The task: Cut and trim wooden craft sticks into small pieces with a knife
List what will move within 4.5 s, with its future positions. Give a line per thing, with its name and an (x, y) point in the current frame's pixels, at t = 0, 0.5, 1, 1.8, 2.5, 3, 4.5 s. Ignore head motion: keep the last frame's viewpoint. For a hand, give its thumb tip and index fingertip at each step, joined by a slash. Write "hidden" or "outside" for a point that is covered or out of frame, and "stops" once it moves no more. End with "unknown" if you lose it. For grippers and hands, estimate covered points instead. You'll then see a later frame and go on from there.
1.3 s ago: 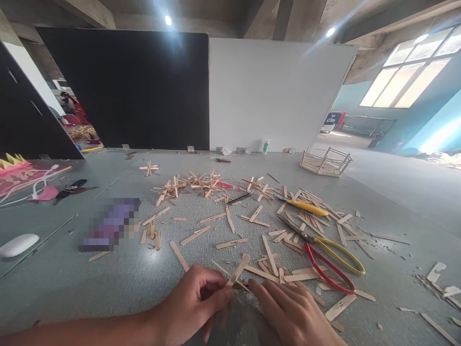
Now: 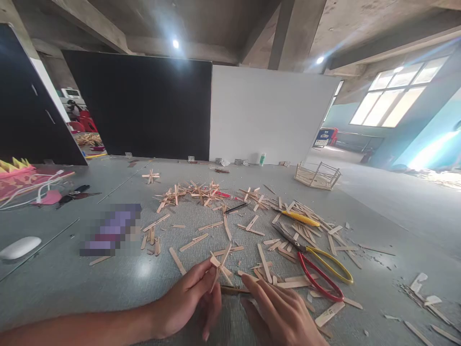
crossed craft stick star: (220, 266) (220, 269) (221, 272) (231, 270) (231, 271) (230, 273) (229, 275)
left hand: (223, 263)/(222, 289) (223, 263)/(224, 292) (224, 267)/(223, 292) (231, 279)/(225, 285) (229, 283)/(230, 277) (230, 285)/(230, 275) (229, 283)/(228, 273)
right hand: (251, 299)/(243, 281) (247, 296)/(238, 281) (248, 298)/(235, 288) (259, 298)/(248, 288) (256, 295)/(245, 291) stops

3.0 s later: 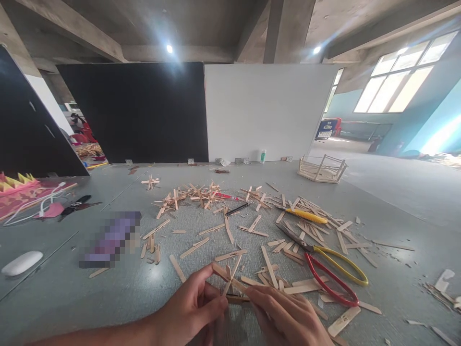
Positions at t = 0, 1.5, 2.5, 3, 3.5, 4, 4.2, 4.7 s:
crossed craft stick star: (231, 281) (231, 283) (231, 284) (230, 278) (215, 244) (213, 253) (212, 252) (216, 262)
left hand: (231, 295)/(232, 283) (229, 293)/(230, 280) (236, 303)/(231, 284) (231, 291)/(227, 266) (213, 255)/(210, 260) (203, 257)/(204, 265) (205, 260)/(205, 253) (206, 250)/(211, 254)
right hand: (258, 302)/(245, 297) (259, 303)/(245, 299) (260, 303)/(245, 291) stops

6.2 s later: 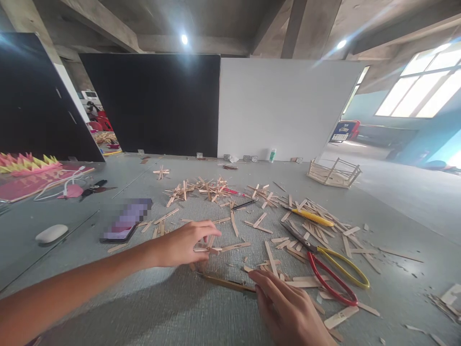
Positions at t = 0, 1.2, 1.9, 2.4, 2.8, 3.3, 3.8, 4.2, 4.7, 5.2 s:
crossed craft stick star: (209, 249) (210, 238) (189, 200) (187, 203) (185, 202) stops
left hand: (212, 258)/(226, 238) (219, 247)/(215, 223) (198, 205)/(197, 198) (193, 202)/(194, 189) (192, 204)/(207, 198) (240, 241)/(240, 229) (232, 251)/(238, 253) (230, 304)/(254, 294) (209, 276)/(230, 250) unknown
right hand: (263, 287)/(249, 276) (262, 287)/(249, 276) (262, 287)/(249, 276) (284, 276)/(260, 256) (316, 241)/(267, 230) (217, 215)/(194, 221) (218, 239)/(201, 220) (227, 201)/(194, 221) (247, 200)/(223, 220) unknown

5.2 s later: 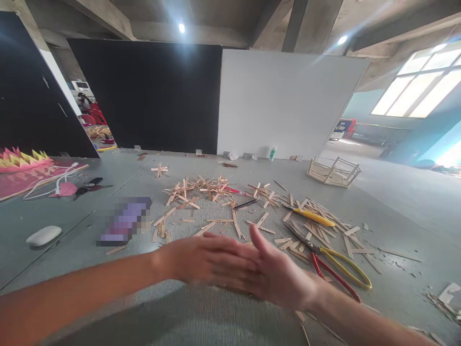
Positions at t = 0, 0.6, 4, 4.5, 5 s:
slim brass-colored knife: (234, 287) (234, 287) (234, 287) (265, 243) (278, 239)

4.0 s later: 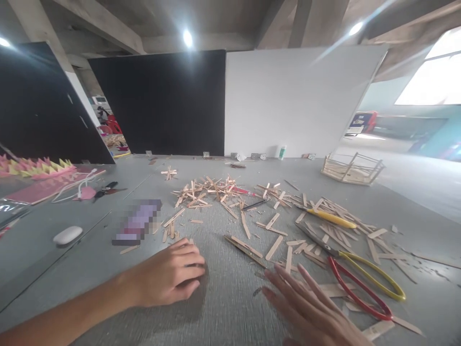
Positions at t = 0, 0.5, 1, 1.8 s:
slim brass-colored knife: (246, 251) (276, 245) (290, 242) (290, 242)
left hand: (198, 278)/(204, 281) (200, 265)/(205, 275) stops

